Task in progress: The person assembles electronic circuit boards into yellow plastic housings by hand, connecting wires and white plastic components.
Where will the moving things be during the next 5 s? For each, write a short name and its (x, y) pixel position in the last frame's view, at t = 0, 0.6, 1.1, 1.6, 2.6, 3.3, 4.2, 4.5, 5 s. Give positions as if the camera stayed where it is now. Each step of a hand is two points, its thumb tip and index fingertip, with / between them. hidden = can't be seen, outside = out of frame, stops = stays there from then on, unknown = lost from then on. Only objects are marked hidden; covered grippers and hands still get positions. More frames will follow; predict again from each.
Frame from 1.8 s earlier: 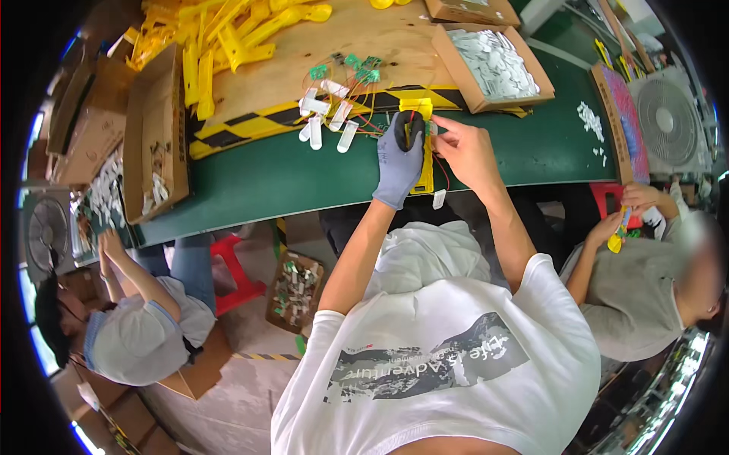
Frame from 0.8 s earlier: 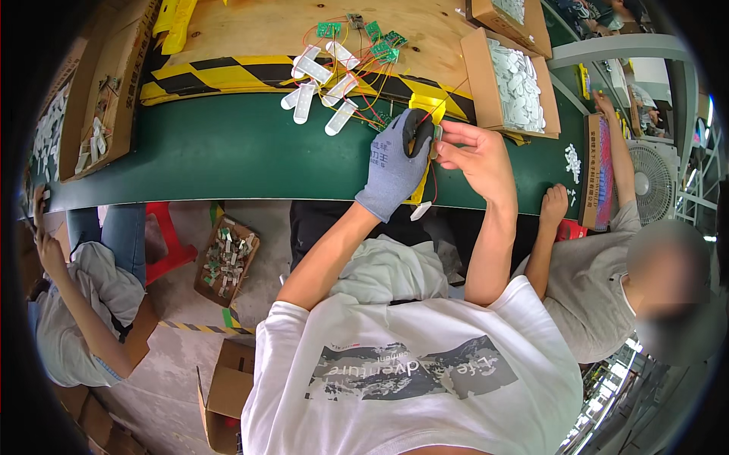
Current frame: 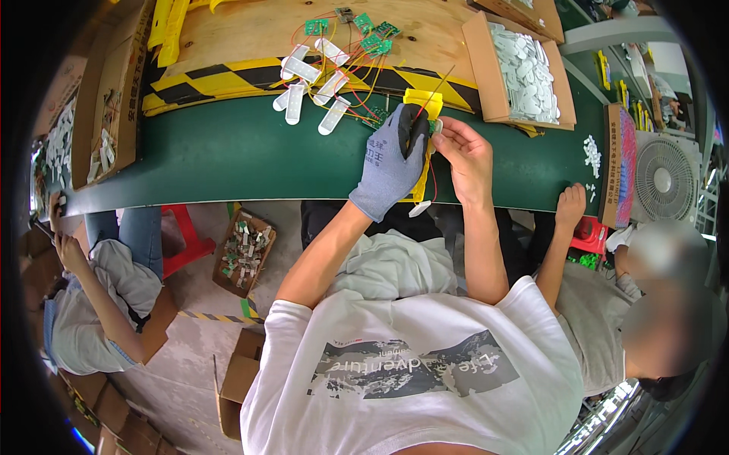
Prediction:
yellow plastic housing: (419, 142) (392, 149) (388, 146) (407, 145) (576, 244) stops
green circuit board with wires: (433, 127) (428, 131) (433, 130) (446, 139) (625, 200) hidden hidden hidden hidden
green circuit board with wires: hidden hidden hidden hidden (334, 25) outside (389, 107) (396, 132) (407, 135)
left hand: (422, 134)/(420, 119) (411, 133)/(411, 119) (410, 132)/(414, 119) (430, 144)/(434, 120) (339, 46)/(333, 14) outside (380, 84)/(398, 93) (386, 128)/(399, 127) (395, 143)/(398, 139)
right hand: (434, 138)/(436, 120) (423, 148)/(424, 126) (424, 144)/(425, 124) (428, 167)/(449, 132) (542, 394)/(529, 389) (512, 417)/(512, 374) (406, 124)/(411, 110) (411, 140)/(412, 131) (427, 147)/(423, 139)

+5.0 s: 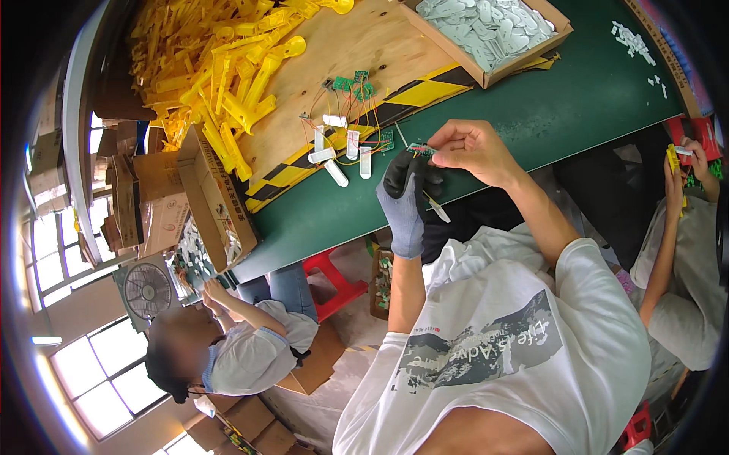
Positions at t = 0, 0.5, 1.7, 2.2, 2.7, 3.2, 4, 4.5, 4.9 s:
yellow plastic housing: hidden hidden (196, 141) (422, 186) (446, 171) (435, 162) (440, 160) stops
green circuit board with wires: (420, 150) (437, 172) (435, 170) (421, 200) (446, 157) (436, 143) (440, 140) stops
left hand: (416, 162)/(421, 155) (429, 190)/(426, 182) (196, 163)/(174, 150) (393, 152)/(383, 129) (419, 163)/(429, 128) (412, 150)/(428, 137) (416, 148)/(433, 136) stops
right hand: (437, 152)/(434, 146) (448, 178)/(444, 168) (447, 179)/(441, 166) (437, 203)/(432, 193) (462, 160)/(455, 149) (450, 141)/(443, 133) (451, 137)/(446, 130) stops

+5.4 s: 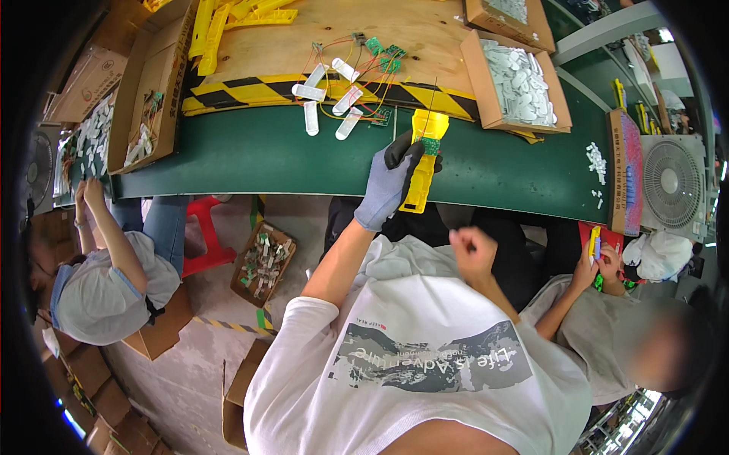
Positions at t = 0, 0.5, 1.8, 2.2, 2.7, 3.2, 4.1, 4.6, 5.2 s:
small white plastic piece: hidden hidden hidden hidden hidden (529, 72) (445, 171) (443, 159) (435, 162)
left hand: (420, 143)/(427, 134) (422, 141)/(435, 139) (417, 138)/(430, 136) (409, 138)/(420, 133) (415, 141)/(426, 142) (415, 146)/(409, 119) (424, 159)/(426, 140) stops
right hand: (454, 235)/(458, 241) (412, 266)/(416, 263) (439, 278)/(449, 269) (344, 261)/(339, 254) (417, 257)/(416, 240) (518, 74)/(526, 76) (448, 167)/(448, 156) (431, 168)/(439, 146) (429, 175)/(435, 150)

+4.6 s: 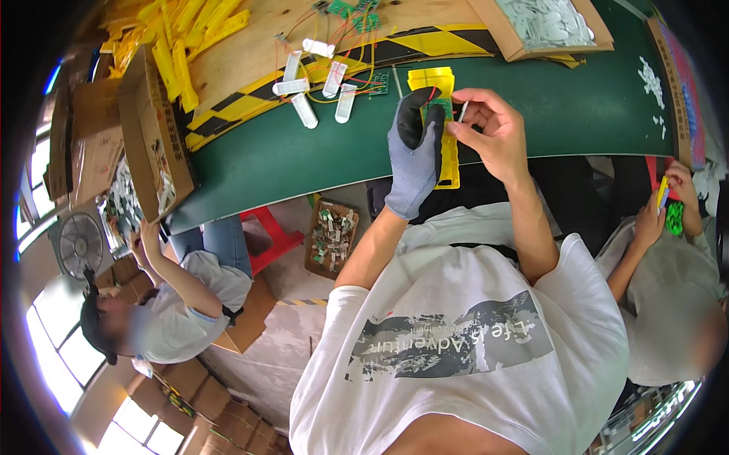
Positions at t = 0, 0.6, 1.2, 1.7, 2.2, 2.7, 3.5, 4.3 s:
yellow plastic housing: (440, 129) (454, 125) (451, 132) (453, 135) (449, 131) (451, 129) (623, 105) (677, 239)
green circuit board with wires: (439, 110) (447, 113) (448, 116) (445, 110) (446, 112) (443, 109) (615, 97) (622, 99)
yellow plastic housing: hidden hidden hidden hidden hidden hidden outside (269, 140)
left hand: (439, 114)/(434, 95) (441, 118)/(437, 101) (443, 118)/(440, 109) (442, 115)/(437, 98) (444, 115)/(437, 103) (444, 117)/(440, 98) outside (289, 143)/(268, 127)
right hand: (451, 126)/(453, 97) (453, 133)/(453, 102) (457, 129)/(455, 98) (455, 125)/(454, 95) (457, 124)/(454, 96) (461, 137)/(459, 100) (605, 112)/(619, 103) (362, 12)/outside

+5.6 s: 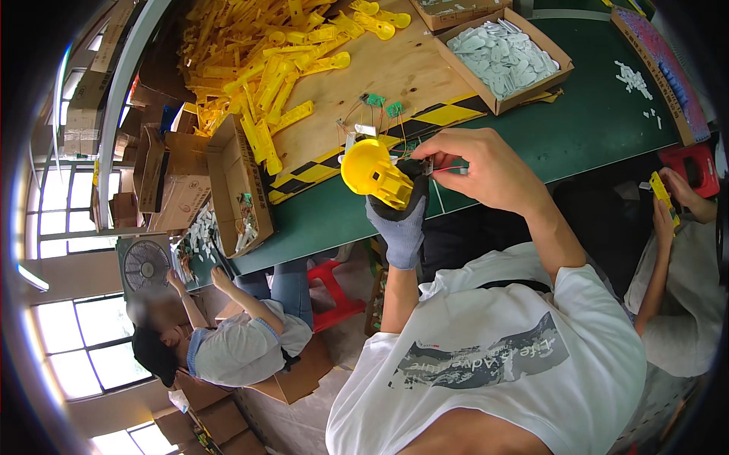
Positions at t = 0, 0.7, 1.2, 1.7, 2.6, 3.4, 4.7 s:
yellow plastic housing: (379, 176) (389, 176) (405, 175) (419, 177) (440, 174) (431, 183) (440, 179)
green circuit board with wires: (428, 166) (428, 174) (446, 186) (445, 187) (440, 162) (425, 169) (433, 163)
small white plastic piece: hidden hidden hidden hidden hidden (502, 53) (468, 170)
left hand: (423, 187)/(381, 169) (418, 195)/(392, 179) (433, 204)/(412, 180) (412, 181)/(416, 160) (422, 172)/(439, 161) (415, 174)/(428, 168) (428, 160)/(427, 154)
right hand: (439, 176)/(422, 155) (449, 176)/(444, 166) (457, 188)/(452, 177) (458, 185)/(454, 179) (452, 159)/(451, 155) (500, 58)/(500, 54) (466, 171)/(462, 176)

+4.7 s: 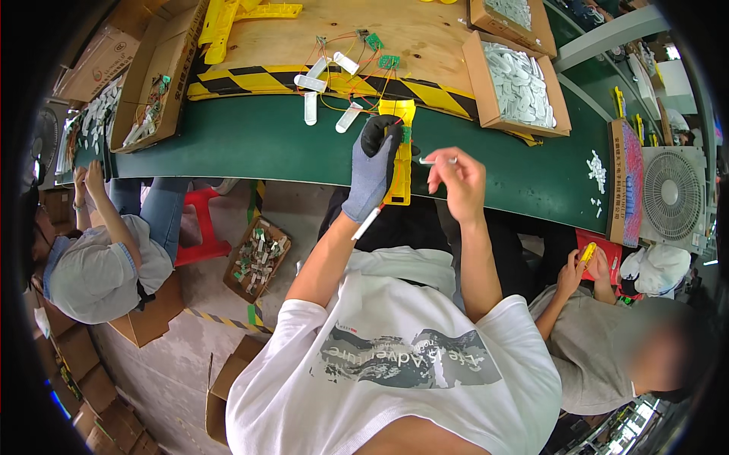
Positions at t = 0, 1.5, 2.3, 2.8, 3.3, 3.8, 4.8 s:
green circuit board with wires: (403, 134) (408, 146) (407, 149) (412, 148) (399, 138) (403, 136) (407, 142)
small white plastic piece: (436, 160) (419, 147) (413, 151) (419, 153) (407, 144) (410, 143) (415, 142)
left hand: (397, 128)/(398, 122) (405, 147)/(403, 136) (404, 154)/(407, 141) (403, 155)/(410, 142) (394, 132)/(395, 122) (400, 132)/(400, 125) (403, 144)/(402, 134)
right hand: (435, 160)/(425, 163) (412, 161)/(418, 136) (414, 164)/(418, 141) (416, 165)/(422, 141) (412, 165)/(426, 145) (400, 191)/(403, 192) (417, 152)/(419, 134)

